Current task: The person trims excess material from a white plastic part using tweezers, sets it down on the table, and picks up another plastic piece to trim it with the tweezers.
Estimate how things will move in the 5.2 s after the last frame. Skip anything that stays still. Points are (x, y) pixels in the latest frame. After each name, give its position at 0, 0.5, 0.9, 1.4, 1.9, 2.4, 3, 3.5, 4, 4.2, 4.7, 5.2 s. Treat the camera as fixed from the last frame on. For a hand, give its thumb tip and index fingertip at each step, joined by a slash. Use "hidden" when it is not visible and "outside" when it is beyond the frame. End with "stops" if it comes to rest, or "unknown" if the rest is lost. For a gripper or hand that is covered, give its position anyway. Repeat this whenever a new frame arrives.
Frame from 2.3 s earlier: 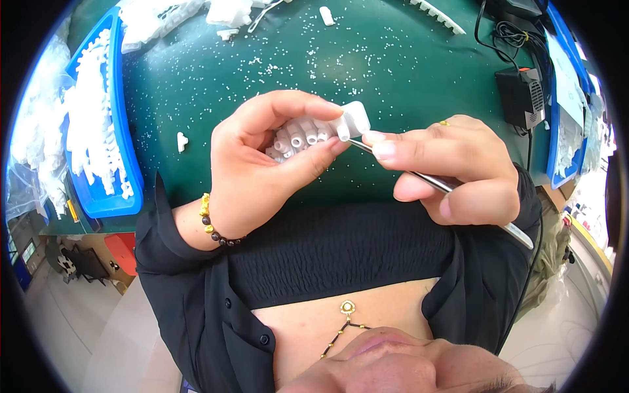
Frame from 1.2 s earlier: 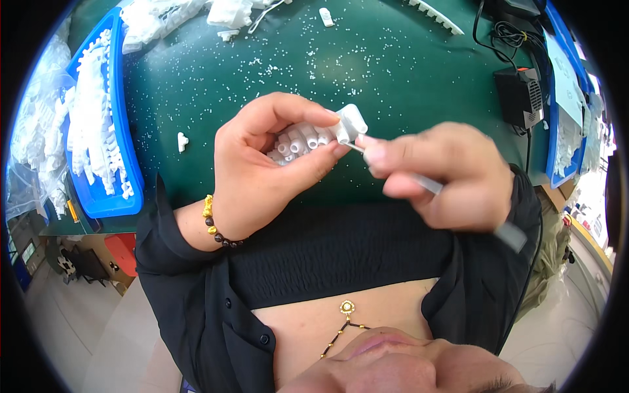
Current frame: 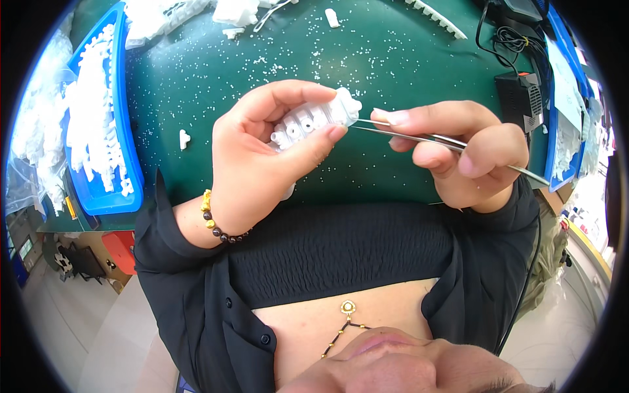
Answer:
white flexible plastic strip with nozzles: (304, 121) (298, 139) (298, 137) (298, 139) (301, 109) (303, 108) (314, 114) (310, 123) (314, 125) (316, 126) (322, 131) (322, 130)
metal tweezers: (450, 142) (418, 195) (413, 195) (443, 158) (451, 119) (456, 134) (449, 143) (459, 161) (431, 182) (434, 180) (455, 157) (450, 161)
left hand: (334, 135)/(325, 91) (325, 145)/(321, 114) (326, 142)/(322, 111) (329, 147)/(323, 115) (332, 121)/(330, 75) (333, 120)/(338, 81) (341, 128)/(347, 86) (336, 143)/(334, 96) (340, 144)/(342, 98) (338, 143)/(342, 99) (344, 151)/(347, 113) unknown
right hand: (422, 161)/(463, 155) (385, 185)/(427, 202) (374, 175)/(413, 195) (400, 164)/(440, 167) (426, 125)/(465, 120) (427, 149)/(460, 145) (394, 135)/(424, 144) (413, 157)/(455, 163) (384, 181)/(428, 182) (384, 174)/(425, 179) (402, 154)/(448, 163) (397, 155)/(437, 164)

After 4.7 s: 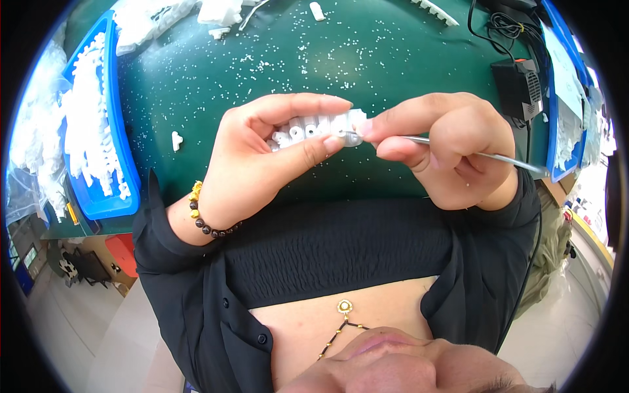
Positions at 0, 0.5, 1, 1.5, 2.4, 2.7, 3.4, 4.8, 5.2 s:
white flexible plastic strip with nozzles: (310, 127) (309, 126) (308, 124) (310, 130) (299, 124) (298, 128) (296, 127) (295, 106) (297, 113)
metal tweezers: (445, 146) (440, 151) (440, 117) (441, 110) (449, 167) (425, 177) (426, 167) (450, 113) (437, 136)
right hand: (389, 146)/(437, 152) (384, 147)/(426, 154) (392, 131)/(431, 126) (396, 127)/(434, 118) (403, 174)/(451, 168) (385, 176)/(432, 184) (369, 168)/(406, 171) (403, 133)/(440, 128) (383, 139)/(418, 138)

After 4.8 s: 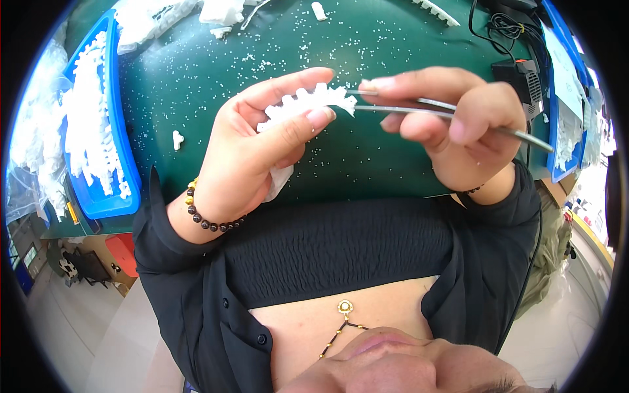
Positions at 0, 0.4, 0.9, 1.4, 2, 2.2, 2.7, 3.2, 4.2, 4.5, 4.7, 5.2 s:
white flexible plastic strip with nozzles: (298, 105) (300, 112) (302, 94) (301, 82) (301, 91) (306, 113) (304, 121) (307, 124) (310, 118) (315, 121) (315, 125) hidden
metal tweezers: (453, 113) (440, 136) (458, 109) (471, 98) (487, 108) (470, 119) (425, 180) (415, 190) (428, 177) (436, 198) (426, 196) (421, 189)
left hand: (320, 118)/(324, 74) (318, 127)/(334, 79) (309, 110)/(312, 60) (298, 99)/(297, 58) (304, 116)/(298, 65) (325, 135)/(315, 84) (326, 137)/(320, 93) (317, 136)/(311, 101) (325, 142)/(316, 95) (329, 144)/(322, 104) (328, 140)/(326, 108) unknown
right hand: (406, 133)/(443, 127) (386, 139)/(421, 138) (411, 111)/(442, 114) (426, 95)/(459, 101) (442, 96)/(478, 99) (437, 130)/(483, 119) (386, 180)/(434, 185) (378, 173)/(419, 193) (383, 175)/(428, 176) (394, 199)/(449, 203) (386, 192)/(434, 200) (380, 184)/(426, 195)

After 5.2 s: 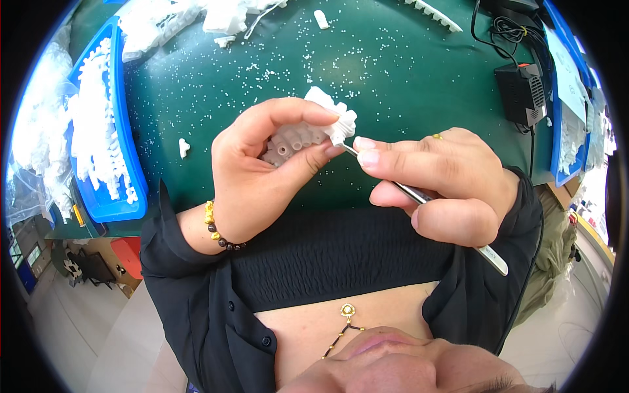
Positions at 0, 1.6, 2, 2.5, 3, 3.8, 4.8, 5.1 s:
white flexible plastic strip with nozzles: hidden (317, 116) (317, 116) (322, 123) (323, 130) (324, 116) (331, 114) (345, 105)
metal tweezers: (424, 199) (441, 155) (436, 166) (435, 184) (435, 188) (453, 97) (446, 143) (456, 140)
right hand: (383, 195)/(428, 207) (390, 163)/(424, 161) (391, 166)/(425, 163) (392, 179)/(426, 183) (394, 184)/(439, 191) (450, 101)/(473, 90) (397, 147)/(432, 148) (407, 140)/(446, 147)

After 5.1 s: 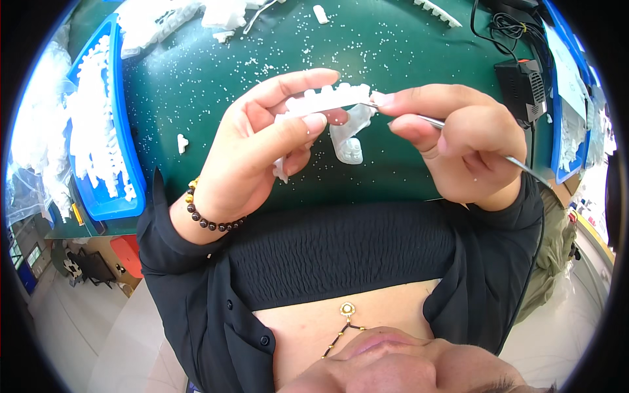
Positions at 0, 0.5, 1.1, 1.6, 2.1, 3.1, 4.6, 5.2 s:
white flexible plastic strip with nozzles: (344, 96) (357, 90) (345, 125) (344, 132) (348, 135) (342, 113) (345, 137) (338, 125)
metal tweezers: (456, 131) (468, 127) (456, 158) (428, 183) (444, 114) (456, 117) (408, 223) (458, 155)
left hand: (317, 118)/(329, 75) (306, 110)/(318, 68) (334, 149)/(338, 105) (333, 152)/(342, 113) (338, 153)/(346, 120) (328, 130)/(336, 90) (332, 155)/(339, 122) (338, 151)/(340, 104)
right hand: (406, 131)/(445, 137) (422, 117)/(457, 136) (406, 167)/(455, 160) (390, 187)/(436, 187) (399, 138)/(434, 125) (420, 142)/(457, 123) (375, 201)/(427, 235) (417, 165)/(461, 174)

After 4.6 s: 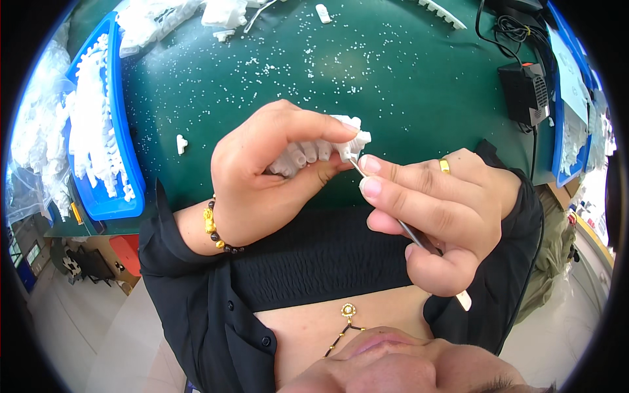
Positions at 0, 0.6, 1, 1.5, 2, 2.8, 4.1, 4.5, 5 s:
white flexible plastic strip with nozzles: (347, 140) (341, 128) (342, 118) (344, 118) (356, 107) (348, 125) (349, 129) (343, 129) (351, 130)
metal tweezers: (410, 229) (462, 162) (448, 143) (445, 151) (459, 147) (461, 174) (399, 222) (429, 207) (459, 126)
left hand: (334, 158)/(342, 125) (340, 155)/(343, 107) (335, 130)/(342, 92) (334, 139)/(345, 90) (324, 123)/(336, 80) (337, 144)/(337, 94) (328, 156)/(338, 116) (333, 153)/(337, 106) (329, 134)/(341, 95)
right hand: (377, 206)/(429, 241) (421, 171)/(465, 181) (412, 155)/(452, 147) (406, 160)/(453, 155) (405, 143)/(458, 151) (414, 176)/(465, 173) (374, 187)/(421, 224) (402, 184)/(447, 213) (423, 136)/(466, 133)

